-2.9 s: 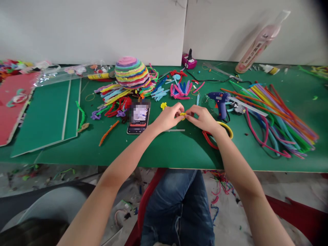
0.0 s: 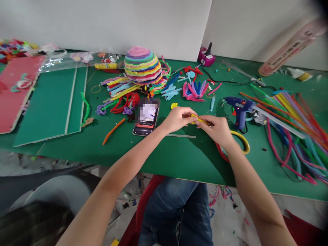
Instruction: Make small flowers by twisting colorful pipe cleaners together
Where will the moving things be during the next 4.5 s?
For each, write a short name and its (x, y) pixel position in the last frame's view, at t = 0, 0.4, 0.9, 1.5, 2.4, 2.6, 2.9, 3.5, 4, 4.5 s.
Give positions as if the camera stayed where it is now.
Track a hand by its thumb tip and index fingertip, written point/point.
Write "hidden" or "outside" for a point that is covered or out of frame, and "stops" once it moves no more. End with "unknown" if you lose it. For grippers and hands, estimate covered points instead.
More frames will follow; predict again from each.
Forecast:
yellow pipe cleaner flower: (196, 119) (194, 119) (193, 116) (192, 114) (191, 111) (195, 114) (197, 112) (199, 128) (200, 121) (200, 124)
left hand: (199, 119)/(197, 119) (199, 115)/(194, 117) (196, 108)/(192, 113) (198, 109)/(192, 116) (196, 109)/(193, 113) (201, 112)/(195, 117) (204, 114)/(198, 116) (200, 132)/(199, 130) (194, 120)/(194, 123) (195, 123)/(192, 127)
right hand: (197, 122)/(194, 122) (196, 120)/(198, 122) (197, 120)/(196, 122) (192, 123)/(193, 125) (199, 115)/(200, 118) (204, 112)/(203, 114) (209, 111)/(204, 116) (202, 128)/(205, 132) (206, 121)/(202, 119) (204, 126)/(202, 126)

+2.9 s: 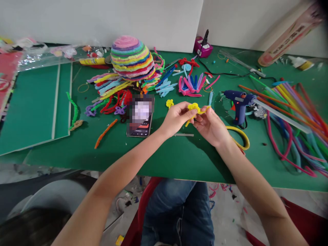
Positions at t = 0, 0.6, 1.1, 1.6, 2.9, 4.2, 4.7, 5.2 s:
yellow pipe cleaner flower: (194, 109) (198, 126) (199, 118) (198, 122) (192, 109) (196, 111) (193, 111) (193, 113)
left hand: (202, 111)/(196, 114) (199, 130)/(198, 128) (192, 118)/(192, 121) (193, 122)/(190, 126) (197, 112)/(193, 111) (199, 112)/(197, 112) (199, 109)/(194, 114) (199, 112)/(194, 116)
right hand: (208, 108)/(203, 113) (200, 126)/(204, 131) (204, 118)/(200, 117) (202, 124)/(201, 124) (208, 108)/(203, 108) (200, 113)/(201, 111) (198, 115)/(198, 114) (198, 115)/(198, 115)

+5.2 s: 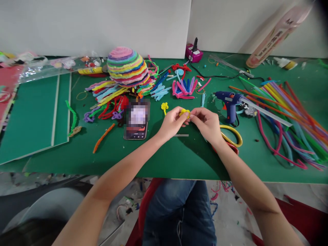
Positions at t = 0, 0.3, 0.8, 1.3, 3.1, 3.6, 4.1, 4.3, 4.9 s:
yellow pipe cleaner flower: (186, 113) (184, 112) (186, 113) (187, 117) (191, 122) (184, 110) (181, 105) (180, 102) (181, 102)
blue hot glue gun: (229, 101) (229, 101) (229, 101) (229, 101) (229, 101) (229, 101) (232, 97) (234, 99) (208, 113)
left hand: (191, 112)/(187, 116) (188, 112)/(187, 115) (189, 111)/(188, 113) (188, 113)/(187, 116) (191, 123)/(192, 117) (184, 113)/(183, 112) (182, 107)/(182, 105) (180, 103)/(181, 102) (181, 104)/(181, 104)
right hand: (190, 115)/(190, 115) (189, 114)/(189, 116) (191, 113)/(191, 116) (192, 116)/(187, 118) (196, 119)/(191, 120) (232, 121)/(251, 125) (222, 102)/(228, 104) (222, 102)/(228, 103) (202, 116)/(210, 120)

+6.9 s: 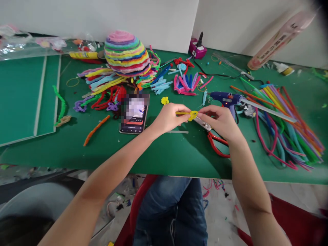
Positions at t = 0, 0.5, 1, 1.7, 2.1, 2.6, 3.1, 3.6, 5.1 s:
yellow pipe cleaner flower: (193, 115) (192, 117) (192, 115) (193, 116) (193, 117) (194, 115) (194, 113) (194, 113) (183, 104)
left hand: (190, 116)/(192, 116) (187, 117)/(192, 118) (190, 116)/(191, 117) (190, 117)/(194, 117) (190, 117)/(193, 115) (191, 116)/(190, 111) (190, 114)/(191, 112) (190, 114)/(192, 110) (181, 102)/(180, 100)

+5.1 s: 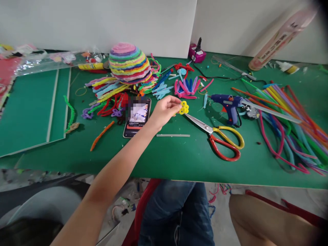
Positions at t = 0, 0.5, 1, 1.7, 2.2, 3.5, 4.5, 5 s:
yellow pipe cleaner flower: (184, 108) (185, 108) (184, 110) (190, 113) (192, 115) (193, 111) (197, 111) (197, 110)
left hand: (182, 106)/(181, 104) (183, 106)/(182, 105) (185, 109)/(185, 109) (187, 107)/(190, 112) (191, 113)/(191, 114) (189, 107)/(185, 110) (191, 113)/(190, 114) (191, 108)/(191, 109)

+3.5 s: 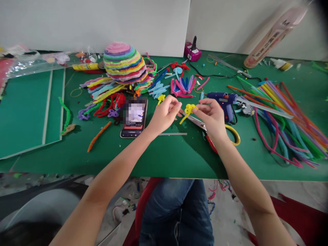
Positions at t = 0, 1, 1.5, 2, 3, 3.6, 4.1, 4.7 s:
yellow pipe cleaner flower: (189, 109) (192, 109) (192, 109) (190, 110) (188, 112) (186, 116) (188, 113) (187, 113)
left hand: (184, 106)/(181, 108) (187, 112)/(186, 113) (186, 106)/(187, 108) (187, 106)/(188, 107) (184, 107)/(185, 107) (177, 116)/(183, 113) (185, 112)/(183, 109) (185, 111)/(181, 109)
right hand: (192, 109)/(199, 103) (193, 105)/(194, 109) (194, 105)/(194, 109) (192, 108)/(193, 109) (190, 109)/(190, 111) (185, 115)/(185, 116) (188, 111)/(189, 115) (188, 112)/(187, 114)

